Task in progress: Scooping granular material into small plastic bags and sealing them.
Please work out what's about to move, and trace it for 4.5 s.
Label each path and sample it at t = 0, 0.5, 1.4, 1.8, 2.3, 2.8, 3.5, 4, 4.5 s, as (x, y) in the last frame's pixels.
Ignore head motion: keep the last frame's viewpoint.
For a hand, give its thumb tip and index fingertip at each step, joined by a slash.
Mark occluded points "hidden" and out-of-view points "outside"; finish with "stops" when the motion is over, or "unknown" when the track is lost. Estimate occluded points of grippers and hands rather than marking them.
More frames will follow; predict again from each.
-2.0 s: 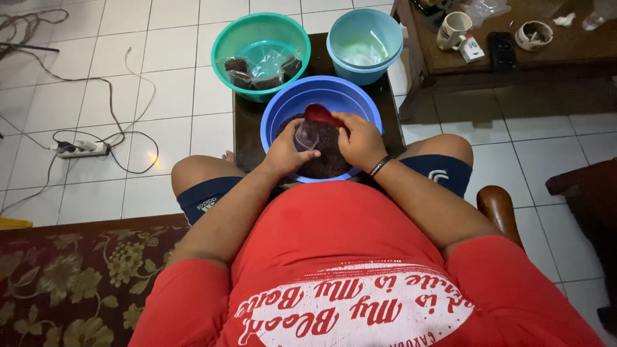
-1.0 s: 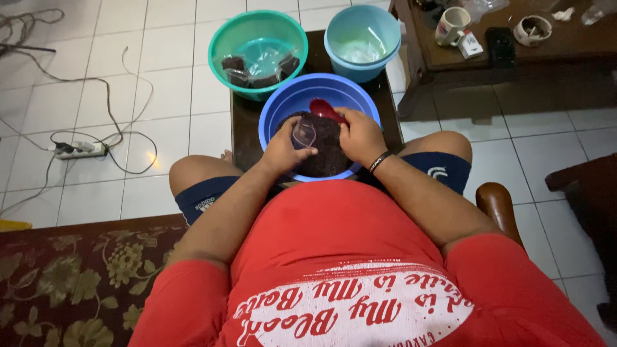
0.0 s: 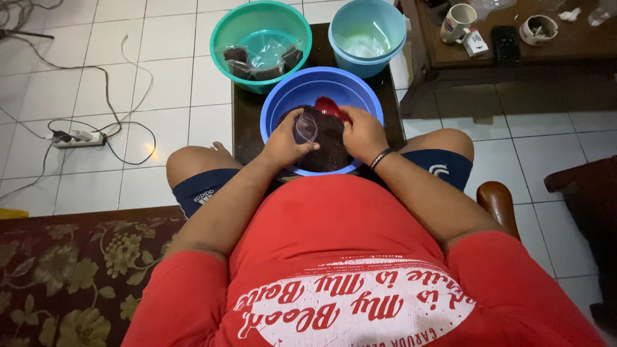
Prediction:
red plastic scoop: (329, 107) (325, 151) (328, 149) (328, 127) (328, 106) (327, 153) (329, 117) (331, 139) (329, 106)
right hand: (346, 121)/(338, 108) (335, 149)/(328, 145) (341, 147)/(335, 146) (346, 131)/(339, 126) (349, 121)/(341, 108) (340, 149)/(337, 147) (350, 126)/(340, 117) (346, 140)/(338, 136) (351, 120)/(342, 106)

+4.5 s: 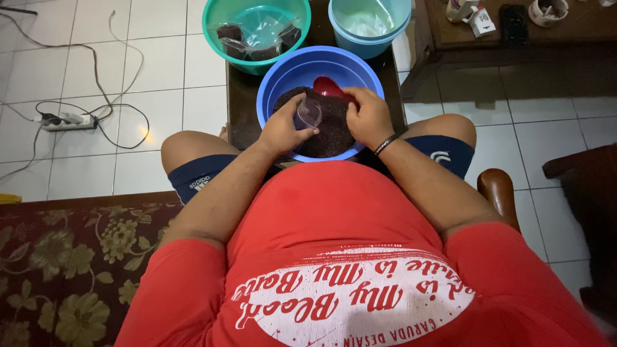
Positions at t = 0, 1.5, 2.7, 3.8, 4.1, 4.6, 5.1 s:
red plastic scoop: (329, 88) (325, 139) (332, 100) (333, 99) (328, 85) (328, 143) (327, 84)
right hand: (351, 103)/(342, 88) (339, 134)/(335, 132) (354, 107)/(345, 101) (357, 106)/(347, 102) (352, 100)/(343, 86) (340, 138)/(338, 137) (353, 100)/(344, 86)

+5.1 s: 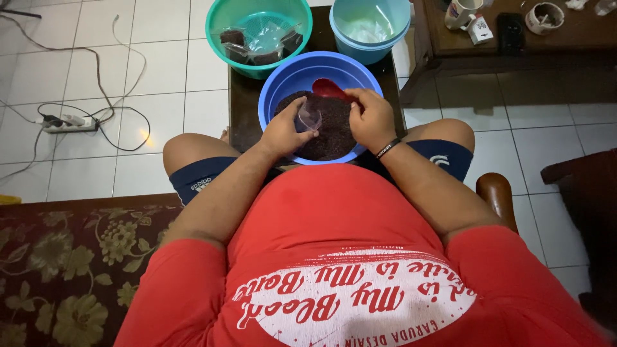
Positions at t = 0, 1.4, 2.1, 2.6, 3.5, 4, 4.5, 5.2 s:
red plastic scoop: (328, 89) (328, 146) (326, 96) (327, 132) (334, 96) (329, 98) (329, 136) (324, 89)
right hand: (354, 104)/(345, 91) (342, 141)/(335, 140) (348, 109)/(341, 97) (344, 131)/(337, 125) (356, 111)/(348, 99) (351, 112)/(342, 99) (345, 132)/(343, 134) (352, 107)/(341, 94)

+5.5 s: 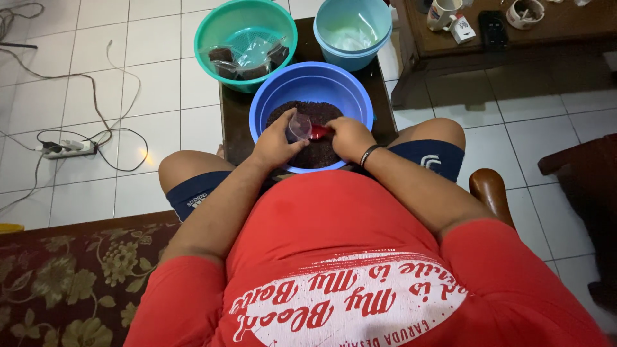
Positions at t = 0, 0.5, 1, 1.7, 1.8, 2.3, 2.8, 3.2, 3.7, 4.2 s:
red plastic scoop: (319, 132) (319, 123) (324, 119) (321, 102) (310, 102) (316, 153) (319, 102) (317, 127) (321, 117) (318, 119)
right hand: (338, 134)/(327, 128) (339, 124)/(329, 118) (340, 123)/(331, 117) (345, 114)/(333, 104) (339, 115)/(327, 104) (328, 149)/(324, 146) (342, 114)/(332, 104) (337, 129)/(325, 126) (343, 119)/(332, 116) (340, 122)/(328, 117)

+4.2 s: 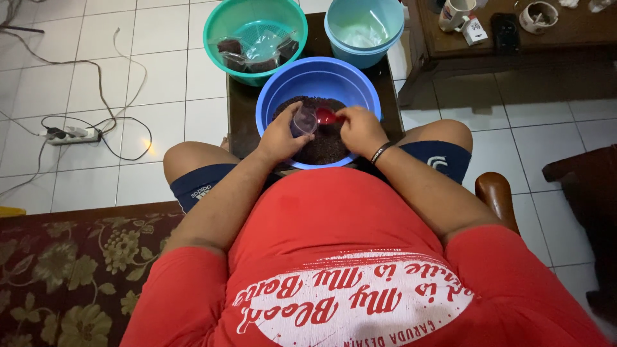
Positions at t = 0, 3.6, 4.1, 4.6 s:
red plastic scoop: (326, 117) (316, 137) stops
small clear plastic bag: (304, 121) (312, 134) stops
right hand: (348, 121)/(336, 116) (327, 137)/(326, 141) stops

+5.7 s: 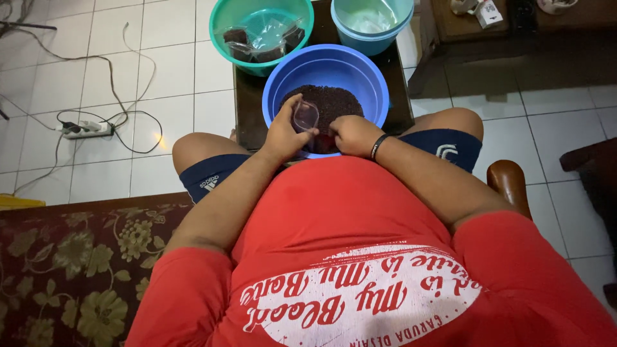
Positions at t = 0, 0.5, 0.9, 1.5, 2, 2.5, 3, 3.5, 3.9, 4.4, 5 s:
red plastic scoop: (324, 141) (326, 94) (330, 124) (336, 97) (333, 119) (336, 105) (335, 107) (333, 122) (329, 90) (330, 140) (335, 96)
right hand: (336, 137)/(333, 134) (355, 103)/(344, 97) (347, 123)/(342, 121) (362, 101)/(353, 97) (351, 118)/(345, 118) (359, 107)/(350, 106) (357, 109)/(351, 109) (355, 117)/(346, 118) (355, 105)/(346, 98) (347, 130)/(343, 131) (357, 106)/(350, 104)

